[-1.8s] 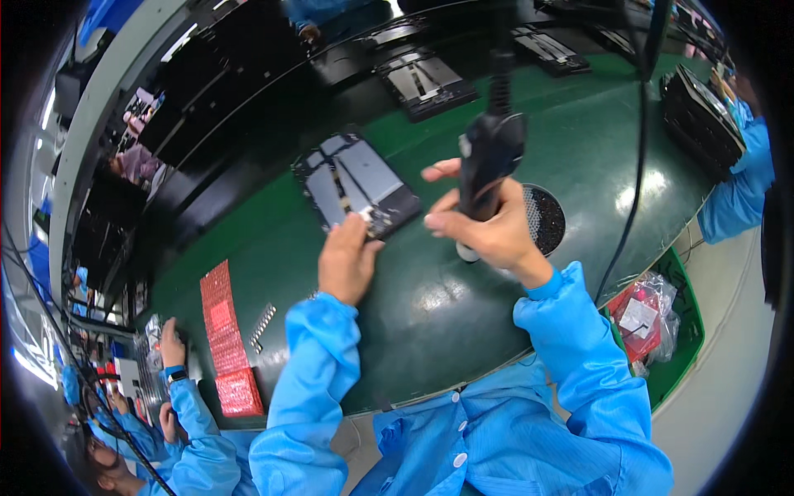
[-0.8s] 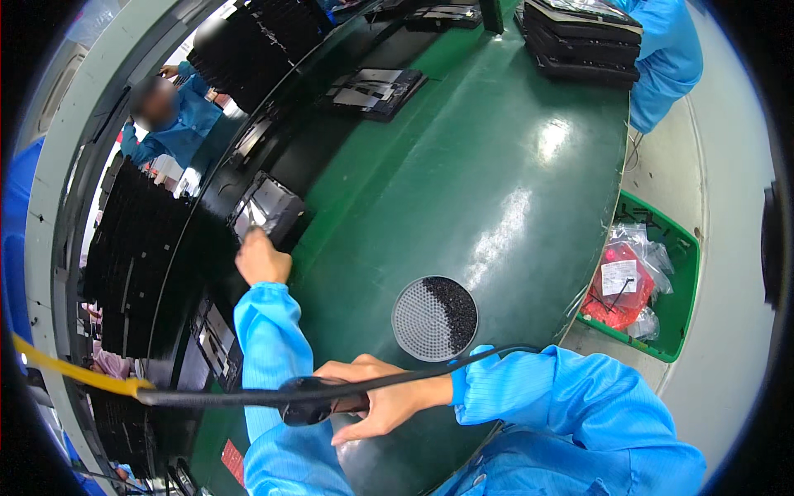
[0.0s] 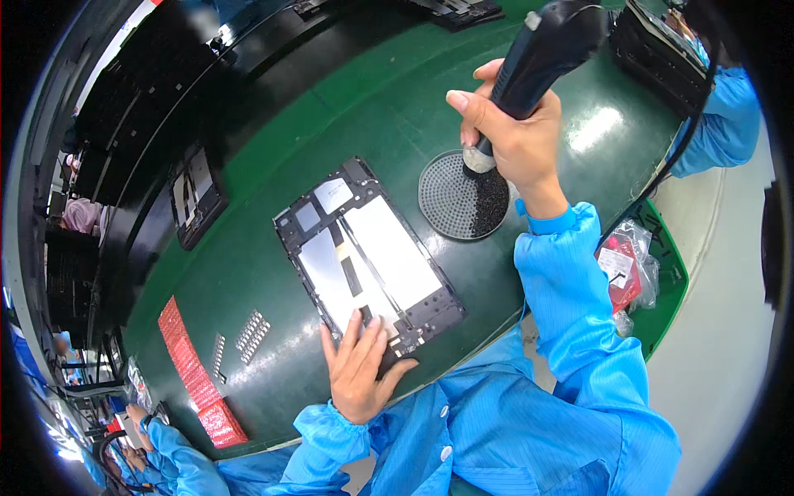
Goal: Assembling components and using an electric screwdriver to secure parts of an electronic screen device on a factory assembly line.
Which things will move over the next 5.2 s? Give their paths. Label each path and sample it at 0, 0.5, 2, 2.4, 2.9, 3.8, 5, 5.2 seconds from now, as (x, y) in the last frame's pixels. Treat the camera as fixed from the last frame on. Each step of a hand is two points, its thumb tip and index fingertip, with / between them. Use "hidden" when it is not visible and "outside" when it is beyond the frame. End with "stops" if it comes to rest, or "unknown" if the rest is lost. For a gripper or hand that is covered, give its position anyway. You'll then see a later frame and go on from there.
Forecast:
black electric screwdriver: (531, 72) hidden (257, 172) (255, 182) (254, 176) (254, 188) (400, 150) (397, 147)
wide strip of small metal clips: (253, 336) (253, 336) (253, 336) (253, 336) (253, 336) (253, 336) (274, 333) (269, 331)
left hand: (400, 361)/(379, 329) (417, 356)/(401, 329) (319, 258)/(318, 254) (318, 260)/(318, 256) (316, 261)/(322, 260) (321, 258)/(318, 258) (256, 344)/(244, 339) (248, 343)/(243, 342)

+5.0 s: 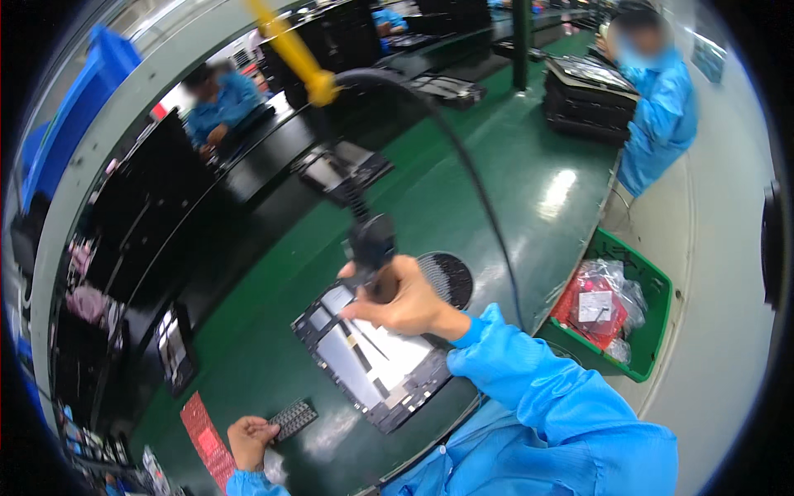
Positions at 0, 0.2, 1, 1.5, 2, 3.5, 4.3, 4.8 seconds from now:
black electric screwdriver: (373, 258) (371, 257) (435, 183) (438, 177) (415, 193) (274, 276) (296, 265) (373, 275)
black and silver tablet screen assembly: (371, 353) (371, 353) (371, 353) (371, 353) (371, 353) (371, 353) (364, 354) (257, 345)
wide strip of small metal clips: (293, 420) (288, 419) (278, 427) stops
left hand: (277, 431)/(265, 426) (269, 431)/(264, 430) (304, 377)/(299, 375) (309, 375)/(303, 371) (303, 380)/(298, 377) (314, 375)/(316, 368) (427, 408)/(409, 389) (308, 389)/(287, 375)
right hand: (345, 316)/(344, 277) (347, 311)/(359, 285) (394, 221)/(405, 202) (394, 220)/(408, 202) (387, 229)/(400, 214) (261, 324)/(262, 303) (269, 312)/(269, 287) (344, 327)/(345, 300)

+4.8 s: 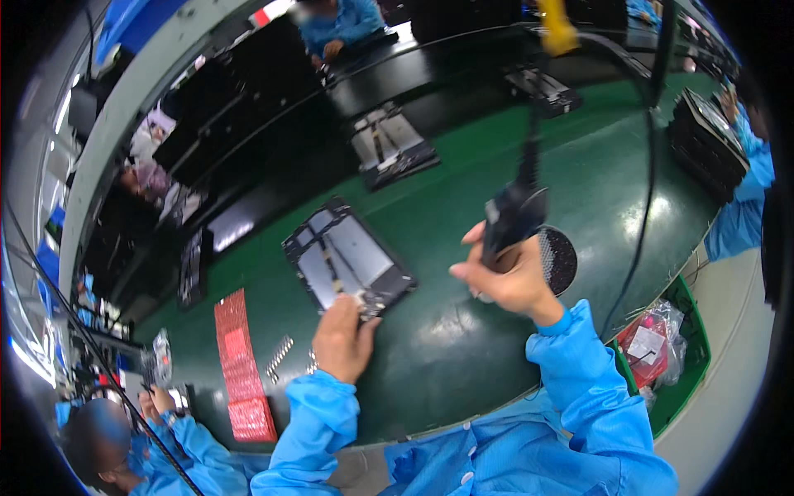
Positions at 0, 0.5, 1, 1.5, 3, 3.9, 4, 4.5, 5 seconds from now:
black electric screwdriver: (510, 229) (454, 257) (467, 266) (432, 251) (435, 209) (443, 212) (457, 207) (590, 170) (598, 172)
black and silver tablet screen assembly: (347, 260) (274, 211) (219, 241) stops
black and silver tablet screen assembly: (392, 145) (392, 145) (374, 145) (421, 157) (422, 327) (424, 328) (430, 326) (453, 311) (453, 311)
left hand: (374, 321)/(358, 300) (286, 240)/(285, 232) (363, 188)/(365, 172) (356, 208)/(358, 181) (349, 218)/(356, 213) (356, 276)/(345, 254) (367, 291)/(353, 266) (403, 300)/(391, 274) (424, 301)/(427, 295)
right hand: (459, 272)/(469, 244) (437, 291)/(449, 269) (442, 295)/(449, 268) (435, 274)/(443, 250) (429, 243)/(442, 219) (441, 252)/(456, 210) (453, 242)/(469, 203) (535, 191)/(549, 175) (542, 188)/(558, 174)

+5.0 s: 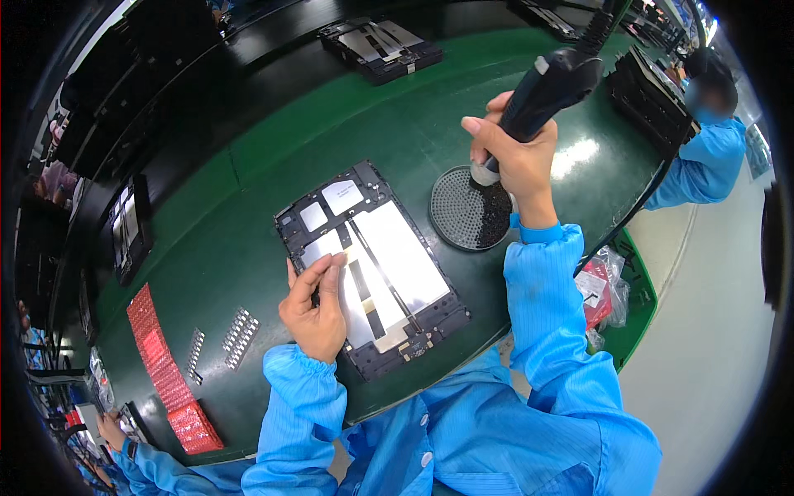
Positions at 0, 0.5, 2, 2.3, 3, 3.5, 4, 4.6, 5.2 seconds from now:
black electric screwdriver: (537, 105) (521, 104) (312, 161) (289, 165) (277, 171) (295, 170) (558, 139) (521, 123) (388, 132)
left hand: (332, 268)/(334, 261) (337, 273)/(330, 266) (316, 262)/(313, 260) (316, 262)/(309, 258) (316, 261)/(307, 260) (306, 272)/(299, 267) (242, 354)/(222, 343) (230, 349)/(217, 335) (294, 307)/(285, 306)
right hand: (465, 122)/(485, 106) (455, 130)/(477, 114) (250, 250)/(245, 202) (243, 247)/(241, 209) (239, 254)/(242, 223) (252, 246)/(250, 206) (484, 155)/(501, 135) (450, 162)/(470, 141) (294, 207)/(305, 147)

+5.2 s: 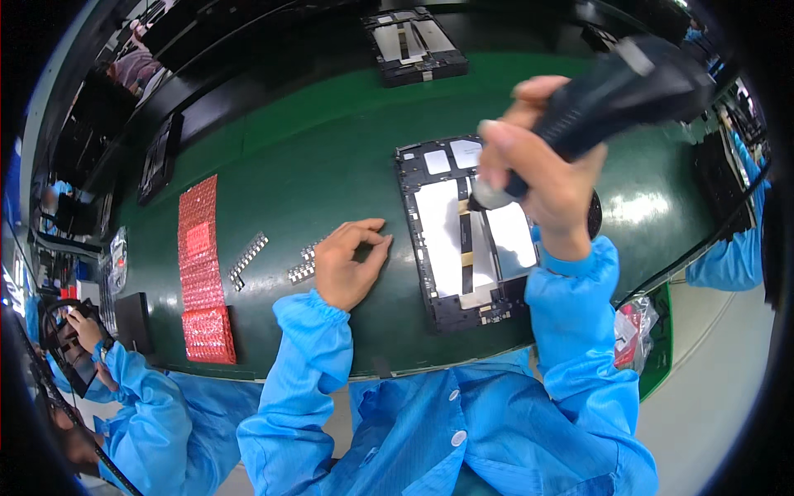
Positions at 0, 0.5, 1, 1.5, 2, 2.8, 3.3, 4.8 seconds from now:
black electric screwdriver: (593, 112) (452, 80) (439, 86) (459, 87) (614, 221) (538, 185) (521, 192) (653, 133)
black and silver tablet screen assembly: (468, 232) (468, 232) (468, 232) (468, 232) (462, 230) (265, 147) (266, 81) (437, 65)
black and silver tablet screen assembly: (414, 46) (414, 46) (414, 46) (414, 46) (414, 46) (414, 46) (414, 46) (446, 230)
left hand: (384, 240)/(376, 235) (347, 211)/(347, 199) (342, 221)/(350, 209) (480, 343)/(482, 308) (458, 333)/(457, 293) (245, 230)/(226, 190) (284, 134)/(280, 104) (438, 335)/(443, 300)
right hand: (494, 131)/(515, 91) (378, 140)/(389, 106) (368, 151)/(382, 120) (378, 141)/(393, 111) (587, 294)/(579, 264) (495, 249)/(492, 197) (478, 248)/(478, 215) (606, 130)/(616, 127)

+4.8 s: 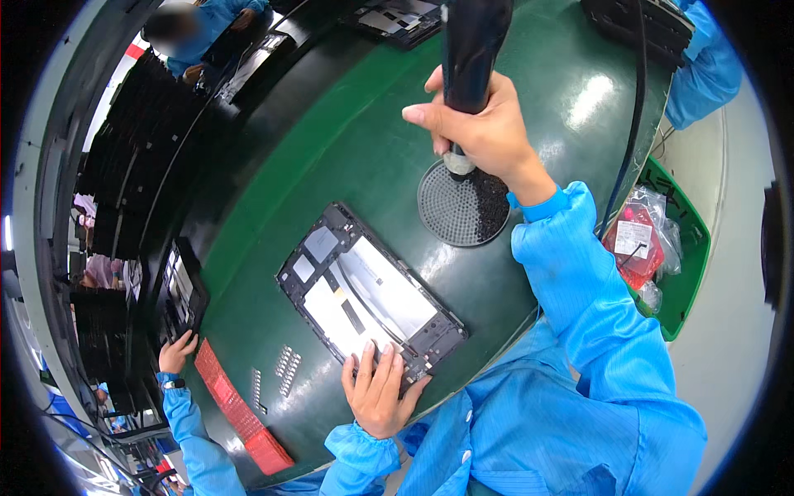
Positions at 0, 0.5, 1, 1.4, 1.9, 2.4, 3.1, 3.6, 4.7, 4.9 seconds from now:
black electric screwdriver: (471, 56) (451, 67) (442, 71) (472, 80) (329, 214) (232, 247) (239, 247) (244, 253) (447, 102) (444, 103)
wide strip of small metal clips: (287, 370) (287, 370) (287, 370) (287, 370) (287, 370) (287, 370) (287, 370) (292, 364) (301, 360) (299, 358)
left hand: (420, 381)/(396, 359) (424, 377)/(407, 353) (356, 361)/(352, 357) (326, 362)/(316, 358) (329, 308)/(331, 308) (325, 295)/(320, 296) (325, 299)/(325, 298) (280, 379)/(273, 372) (293, 367)/(290, 371) (300, 360)/(297, 361)
right hand: (408, 116)/(428, 93) (401, 130)/(421, 105) (401, 134)/(427, 115) (404, 136)/(419, 107) (294, 275)/(283, 231) (239, 317)/(228, 286) (245, 313)/(238, 286) (251, 321)/(240, 298) (399, 171)/(414, 136) (396, 174)/(412, 140)

